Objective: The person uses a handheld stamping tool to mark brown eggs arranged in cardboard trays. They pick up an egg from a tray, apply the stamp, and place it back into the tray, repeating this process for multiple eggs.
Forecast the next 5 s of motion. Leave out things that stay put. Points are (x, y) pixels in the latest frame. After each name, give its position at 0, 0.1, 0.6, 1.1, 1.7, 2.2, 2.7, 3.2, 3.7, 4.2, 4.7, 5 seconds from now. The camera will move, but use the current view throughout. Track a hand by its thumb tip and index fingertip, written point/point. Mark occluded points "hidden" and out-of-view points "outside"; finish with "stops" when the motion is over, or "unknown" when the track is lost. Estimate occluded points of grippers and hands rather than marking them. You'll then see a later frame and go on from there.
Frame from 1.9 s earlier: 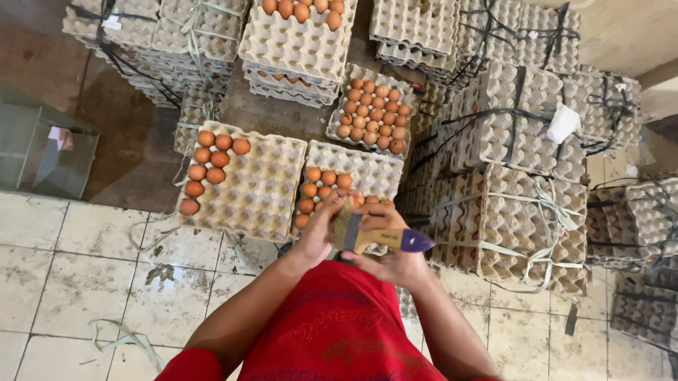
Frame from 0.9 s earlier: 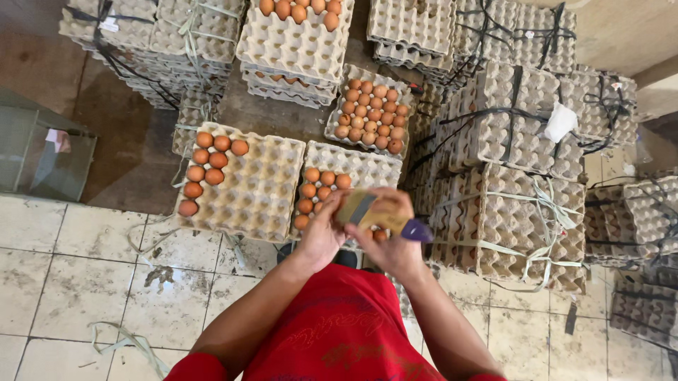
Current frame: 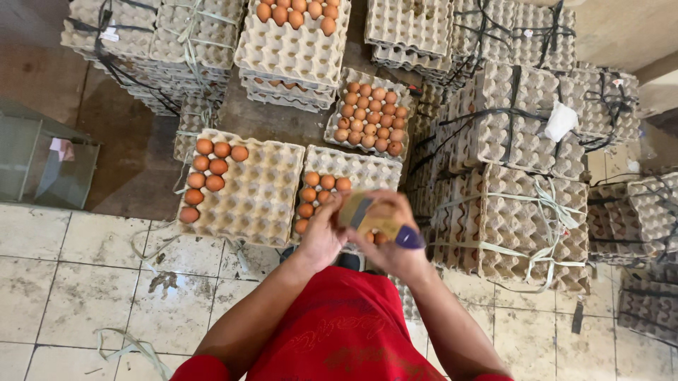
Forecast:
wooden brush with purple tip: (379, 222) (365, 235) (380, 223) (403, 188) (390, 215) (430, 190) (417, 244) (424, 243) (402, 238) (378, 238) (371, 241) (371, 240)
brown egg: hidden hidden hidden (348, 204) (346, 191) (351, 195) (363, 179) (361, 186) stops
left hand: (340, 197)/(350, 192) (338, 191)/(352, 190) (339, 196)/(351, 196) (358, 222)/(355, 191) (342, 190)/(345, 176) (349, 188)/(350, 181) (364, 192)/(364, 175) (363, 194)/(360, 190) (298, 168)/(299, 155) (228, 171)/(198, 156) (226, 169)/(201, 158) (231, 169)/(206, 157)
right hand: (347, 229)/(364, 241) (337, 247)/(355, 248) (348, 231)/(365, 239) (369, 201)/(394, 183) (349, 228)/(374, 217) (401, 191)/(415, 198) (392, 253)/(409, 252) (399, 250)/(416, 253) (379, 249)/(396, 242) (361, 250)/(376, 233) (353, 254)/(368, 235) (354, 254)/(369, 236)

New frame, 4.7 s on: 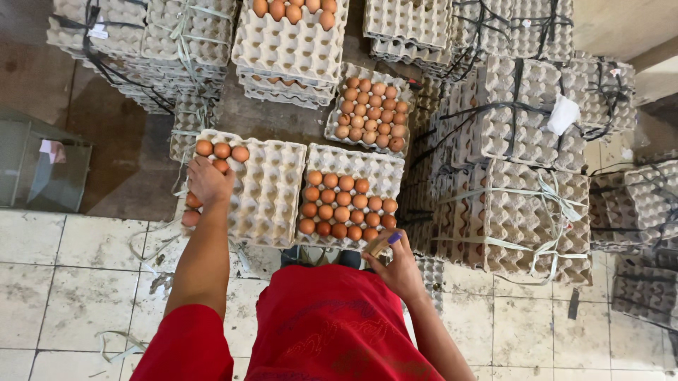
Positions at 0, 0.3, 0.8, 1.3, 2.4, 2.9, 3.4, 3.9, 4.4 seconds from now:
wooden brush with purple tip: (381, 243) (381, 242) (384, 234) (400, 222) (384, 239) (395, 226) (396, 226) (391, 236) (384, 245)
brown egg: (220, 166) (222, 166) (307, 184) hidden hidden hidden hidden hidden hidden
left hand: (230, 172)/(204, 162) (234, 172)/(209, 161) (317, 193)/(304, 174) (365, 229)/(360, 203) (351, 198)/(360, 202) (350, 202)/(358, 207) (351, 204)/(360, 212) (352, 203)/(365, 205) (348, 205)/(358, 201)
right hand: (363, 257)/(378, 238) (364, 257)/(379, 238) (361, 245)/(379, 231) (357, 232)/(380, 226) (351, 260)/(366, 251) (363, 234)/(377, 241) (367, 232)/(378, 237) (360, 249)/(377, 253) (356, 265)/(372, 262)

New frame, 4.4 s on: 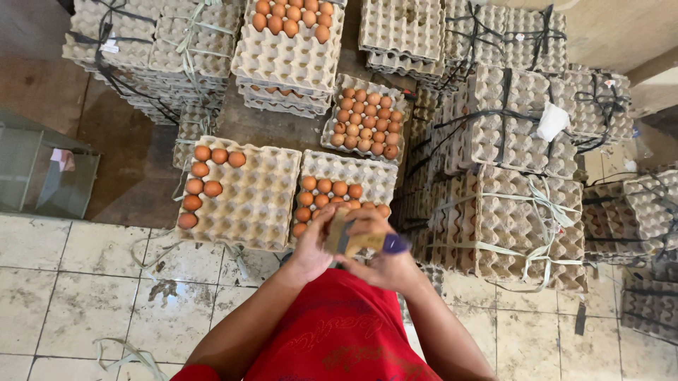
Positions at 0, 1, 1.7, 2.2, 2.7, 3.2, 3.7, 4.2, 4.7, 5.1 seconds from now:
wooden brush with purple tip: (363, 239) (375, 223) (395, 220) (398, 195) (392, 222) (412, 199) (400, 218) (387, 197) (371, 174) (369, 176)
brown egg: hidden (337, 217) (335, 213) (338, 218) (337, 203) (341, 209) (348, 215) (376, 205) (370, 190) (369, 191)
left hand: (333, 203)/(343, 200) (330, 207)/(336, 219) (341, 230)/(339, 194) (351, 235)/(343, 203) (333, 207)/(336, 194) (334, 204)/(338, 198) (353, 219)/(349, 197) (343, 221)/(344, 222) (298, 232)/(303, 234) (297, 225)/(301, 227)
right hand: (335, 258)/(351, 256) (343, 231)/(360, 238) (353, 241)/(375, 214) (371, 197)/(383, 202) (348, 239)/(371, 244) (383, 191)/(397, 200) (381, 231)/(386, 219) (370, 217)/(383, 204) (366, 198)/(375, 186) (364, 199)/(374, 184)

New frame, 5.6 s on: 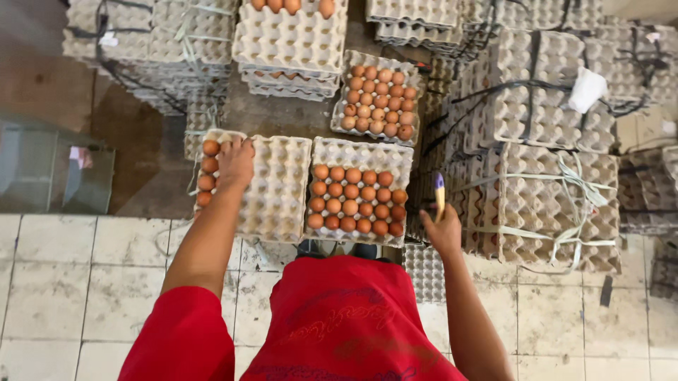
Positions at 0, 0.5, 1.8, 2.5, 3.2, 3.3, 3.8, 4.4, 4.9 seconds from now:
wooden brush with purple tip: (440, 199) (445, 227) (415, 205) (408, 207) (395, 224) (381, 234) (377, 242) (378, 247) (392, 219)
brown egg: (251, 146) (256, 140) (357, 207) hidden hidden hidden hidden hidden (355, 214)
left hand: (251, 153)/(249, 145) (256, 152)/(252, 131) (369, 221)/(356, 193) (362, 228)/(367, 199) (351, 201)/(377, 211) (353, 205)/(369, 202) (349, 198)/(359, 191) (349, 196)/(360, 192) (349, 199)/(363, 200)
right hand: (420, 213)/(432, 207) (426, 248)/(447, 234) (380, 204)/(399, 207) (364, 225)/(393, 200) (363, 242)/(377, 243) (355, 254)/(369, 253) (352, 259)/(369, 255) (352, 261)/(368, 261) (363, 221)/(380, 209)

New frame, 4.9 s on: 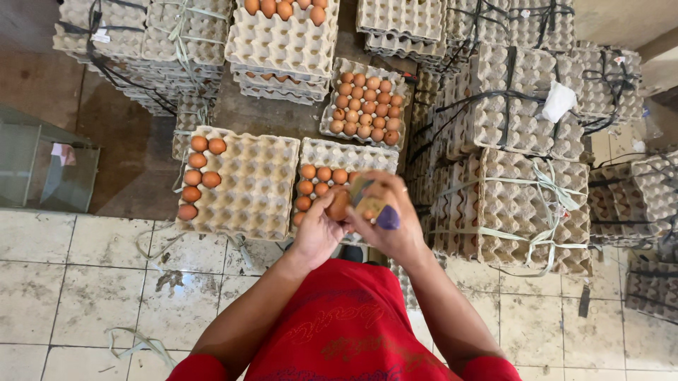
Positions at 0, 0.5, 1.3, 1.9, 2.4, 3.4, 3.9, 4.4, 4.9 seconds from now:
wooden brush with purple tip: (372, 205) (370, 220) (389, 194) (363, 223) (391, 189) (399, 231) (398, 243) (387, 240) (373, 237)
brown egg: (338, 205) (338, 205) (338, 203) (330, 197) (337, 204) (308, 166) (311, 155) stops
brown egg: (217, 146) (217, 146) (217, 146) (217, 146) (217, 146) (217, 146) (217, 146) (217, 146) (236, 151)
left hand: (332, 190)/(346, 192) (334, 191)/(349, 182) (324, 192)/(347, 179) (322, 185)/(337, 185) (336, 201)/(344, 186) (317, 171)/(310, 154) (314, 161)/(315, 154) (312, 154)/(308, 144) (229, 158)/(223, 135)
right hand: (344, 207)/(361, 196) (338, 238)/(353, 235) (353, 204)/(371, 202) (332, 241)/(346, 237) (353, 207)/(375, 189) (381, 241)/(398, 226) (381, 254)/(398, 239) (374, 253)/(387, 234) (359, 251)/(372, 234)

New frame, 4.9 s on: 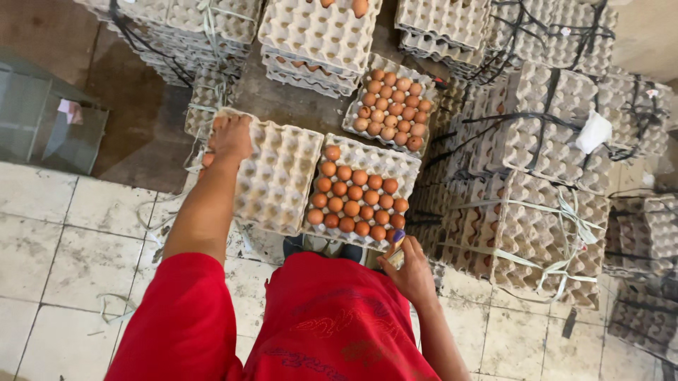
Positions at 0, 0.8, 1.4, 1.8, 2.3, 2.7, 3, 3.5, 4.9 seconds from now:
wooden brush with purple tip: (394, 249) (400, 220) (426, 211) (439, 214) (435, 207) (407, 238) (408, 240) (412, 232) (433, 225)
brown egg: (270, 145) (324, 170) (367, 218) (373, 214) (376, 211) (372, 205) hidden hidden hidden
left hand: (251, 145)/(248, 120) (339, 187)/(328, 152) (380, 223)/(381, 205) (382, 222)/(384, 200) (382, 226)/(379, 196) (367, 191)/(379, 187) (369, 193)/(379, 197) (367, 204)/(371, 198) (388, 235)/(387, 203)
right hand: (378, 261)/(393, 245) (381, 229)/(393, 230) (387, 213)/(405, 218) (399, 216)/(420, 217) (409, 205)/(422, 212) (373, 240)/(388, 243) (377, 235)/(395, 238) (379, 234)/(391, 242) (390, 231)/(416, 222)

